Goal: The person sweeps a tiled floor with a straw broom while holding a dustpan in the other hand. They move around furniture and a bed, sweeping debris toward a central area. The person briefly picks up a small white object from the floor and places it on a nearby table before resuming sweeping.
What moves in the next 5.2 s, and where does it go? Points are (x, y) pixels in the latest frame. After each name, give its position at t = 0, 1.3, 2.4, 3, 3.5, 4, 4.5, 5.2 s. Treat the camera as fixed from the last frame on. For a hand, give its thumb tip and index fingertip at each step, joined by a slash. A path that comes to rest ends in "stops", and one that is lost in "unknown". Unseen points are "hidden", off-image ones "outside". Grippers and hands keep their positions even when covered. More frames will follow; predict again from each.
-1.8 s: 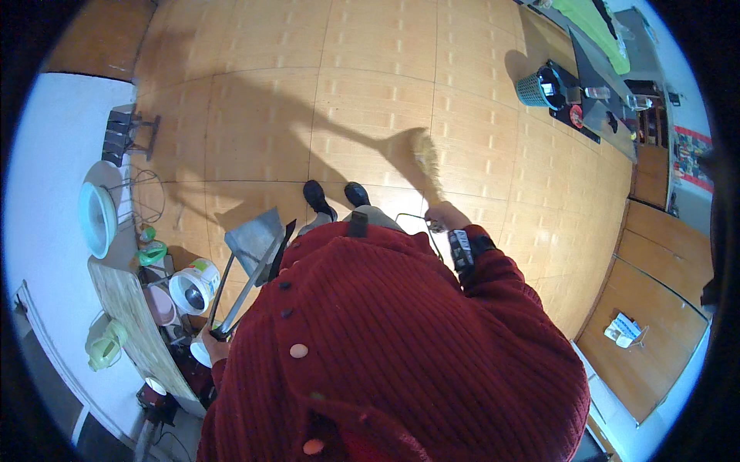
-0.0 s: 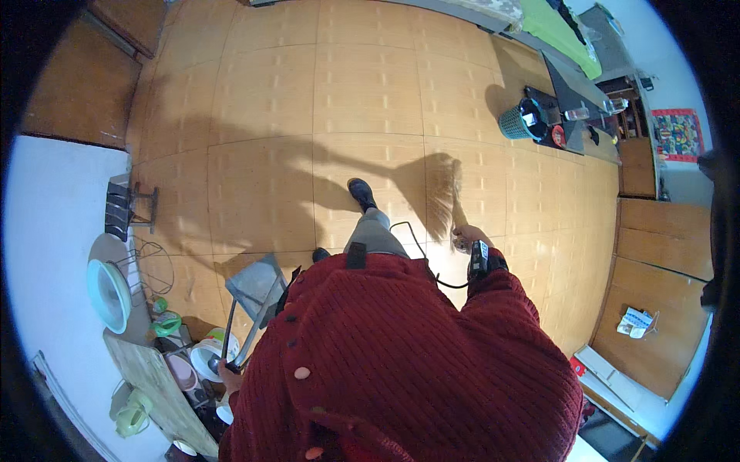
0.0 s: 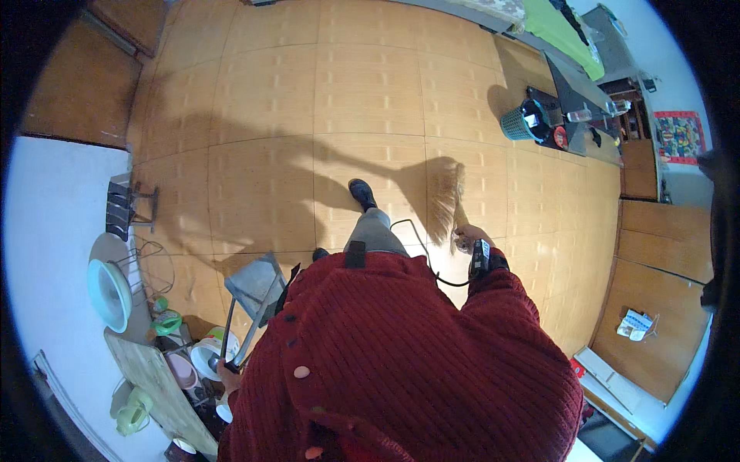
straw broom: (451, 204) (478, 112) (503, 119) (509, 81) (508, 60) (499, 29) (529, 33) (543, 60)
long-handled metal dustpan: (257, 289) (271, 172) (291, 104) (334, 83) (352, 94) (352, 100) (357, 88) (365, 90)
left hand: (221, 360)/(225, 357) (192, 202)/(195, 212) (242, 76)/(239, 83) (282, 43)/(282, 53) (331, 66)/(329, 70) (342, 103)/(331, 106) (354, 80)/(345, 84) (431, 23)/(421, 28)
right hand: (453, 231)/(456, 235) (476, 148)/(479, 148) (489, 154)/(491, 158) (524, 119)/(522, 118) (512, 80)/(513, 81) (521, 56)/(520, 57) (537, 59)/(539, 60) (542, 76)/(541, 74)

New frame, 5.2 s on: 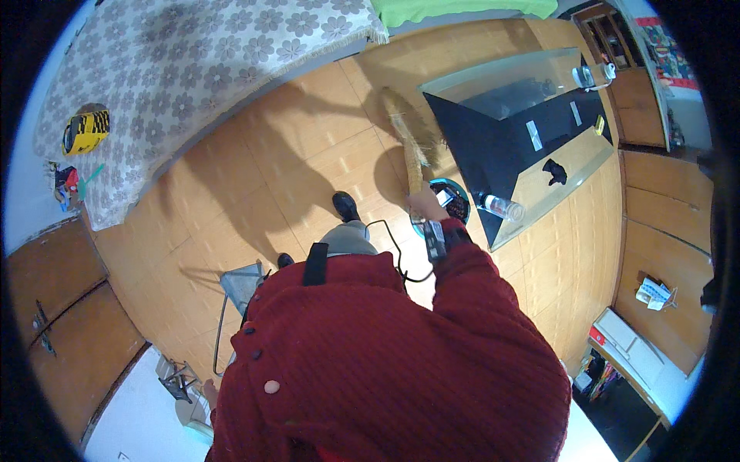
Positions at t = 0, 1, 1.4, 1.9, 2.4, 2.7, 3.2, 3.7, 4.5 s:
straw broom: (412, 148) (396, 110) (409, 118) (390, 123) (405, 102) (346, 142) (334, 143) (276, 179) (293, 156)
left hand: (215, 376)/(216, 378) (218, 385)/(222, 386) (218, 368)/(222, 366) (270, 305)/(270, 299) (312, 305)/(306, 298) (295, 293)/(290, 287) (274, 304)/(273, 300) (275, 305)/(276, 301) (268, 300)/(268, 296)
right hand: (409, 203)/(411, 187) (431, 191)/(435, 165) (420, 182)/(427, 162) (436, 192)/(437, 166) (422, 154)/(427, 138) (395, 204)/(396, 174) (360, 203)/(364, 180) (346, 240)/(347, 205) (362, 224)/(364, 187)

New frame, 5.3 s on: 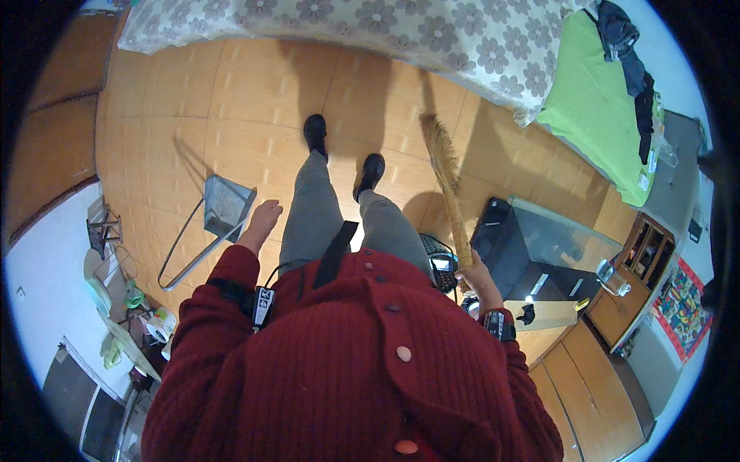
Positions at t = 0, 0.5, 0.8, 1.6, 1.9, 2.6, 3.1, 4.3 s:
straw broom: (447, 185) (434, 172) (389, 141) (357, 121) (353, 140) (520, 181) (589, 192) (614, 196)
left hand: (280, 209)/(279, 203) (259, 187)/(260, 183) (227, 202)/(229, 199) (226, 194)/(227, 197) (224, 183)/(229, 184) (240, 165)/(242, 162) (341, 172)/(338, 169) (471, 140)/(467, 121)
right hand: (458, 274)/(467, 250) (436, 265)/(448, 242) (377, 223)/(380, 196) (355, 215)/(377, 184) (357, 244)/(376, 215) (490, 215)/(489, 215) (572, 204)/(572, 205) (594, 203)/(595, 208)

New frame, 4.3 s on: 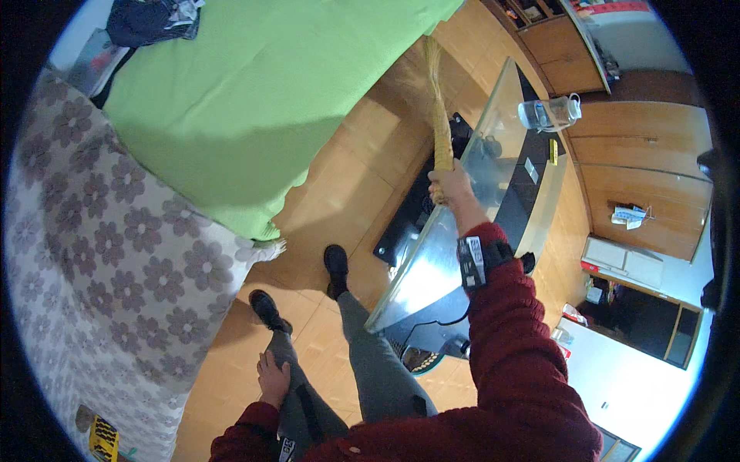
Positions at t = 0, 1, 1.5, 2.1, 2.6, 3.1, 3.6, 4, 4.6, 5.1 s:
straw broom: (438, 110) (399, 175) (433, 113) (407, 163) (435, 119) (395, 172) (380, 155) (338, 244) (378, 318) (357, 297)
left hand: (287, 367)/(267, 353) (287, 357)/(271, 344) (288, 359)/(272, 347) (292, 359)/(277, 345) (291, 362)/(276, 349) (290, 358)/(276, 346) (283, 362)/(268, 350) (266, 389)/(251, 376) (308, 444)/(302, 438) outside/(325, 459)
right hand: (431, 175)/(441, 164) (470, 272)/(474, 232) (450, 168)/(459, 145) (435, 255)/(443, 227) (437, 179)/(450, 159) (419, 275)/(432, 248) (384, 215)/(392, 189) (391, 330)/(386, 294) (485, 337)/(462, 314) (390, 328)/(390, 324)

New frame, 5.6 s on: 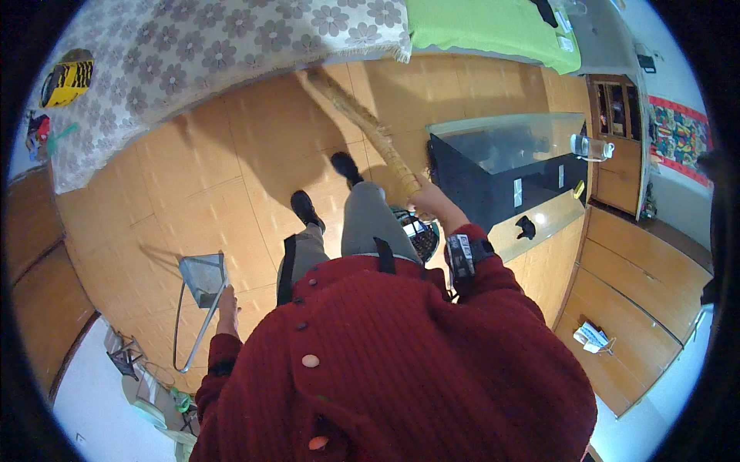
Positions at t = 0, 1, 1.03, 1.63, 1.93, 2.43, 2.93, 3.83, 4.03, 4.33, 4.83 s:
straw broom: (370, 127) (388, 115) (385, 115) (342, 113) (298, 137) (238, 187) (199, 179) (139, 200) (154, 190) (159, 211) (152, 205)
left hand: (230, 285)/(233, 288) (253, 285)/(255, 286) (255, 287)/(256, 288) (271, 309)/(275, 308) (257, 329)/(262, 328) (221, 361)/(228, 358) (204, 358)/(213, 356) (192, 357)/(189, 368) (196, 363)/(196, 370) (199, 363)/(200, 365) (207, 371)/(209, 372)
right hand: (410, 207)/(410, 181) (423, 174)/(420, 152) (417, 176)/(414, 155) (394, 161)/(389, 139) (359, 172)/(353, 151) (280, 204)/(283, 201) (227, 189)/(227, 187) (144, 202)/(151, 186) (170, 206)/(173, 182) (188, 238)/(188, 229) (175, 227)/(178, 192)

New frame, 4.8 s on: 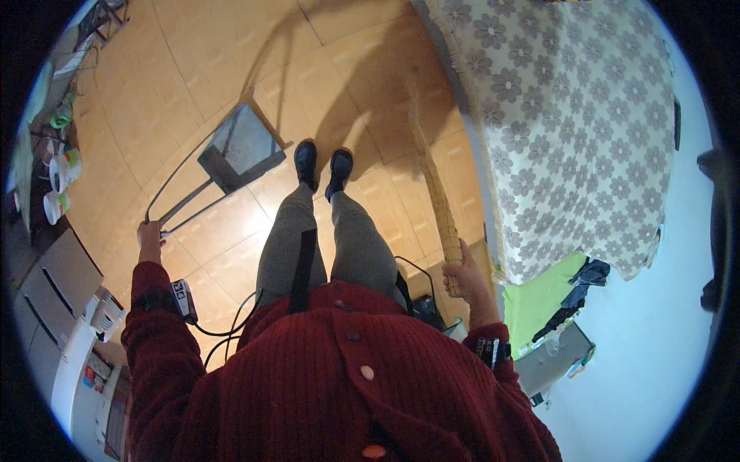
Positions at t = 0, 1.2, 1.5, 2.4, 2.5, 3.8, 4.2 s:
straw broom: (429, 171) (390, 222) (339, 193) (294, 163) (277, 155) (340, 87) (305, 34)
long-handled metal dustpan: (239, 150) (232, 162) (231, 165) (235, 158) (236, 159) (218, 161) (223, 161)
left hand: (158, 222)/(156, 223) (160, 227)/(160, 233) (159, 222)/(158, 227) (163, 216)/(161, 222) (162, 215)/(161, 221) (154, 238)/(156, 243) (156, 228)/(158, 234)
right hand: (443, 267)/(459, 239) (371, 292)/(389, 277) (322, 262)/(341, 239) (280, 233)/(294, 211) (280, 232)/(295, 201) (367, 165)/(376, 140) (334, 71)/(336, 69)

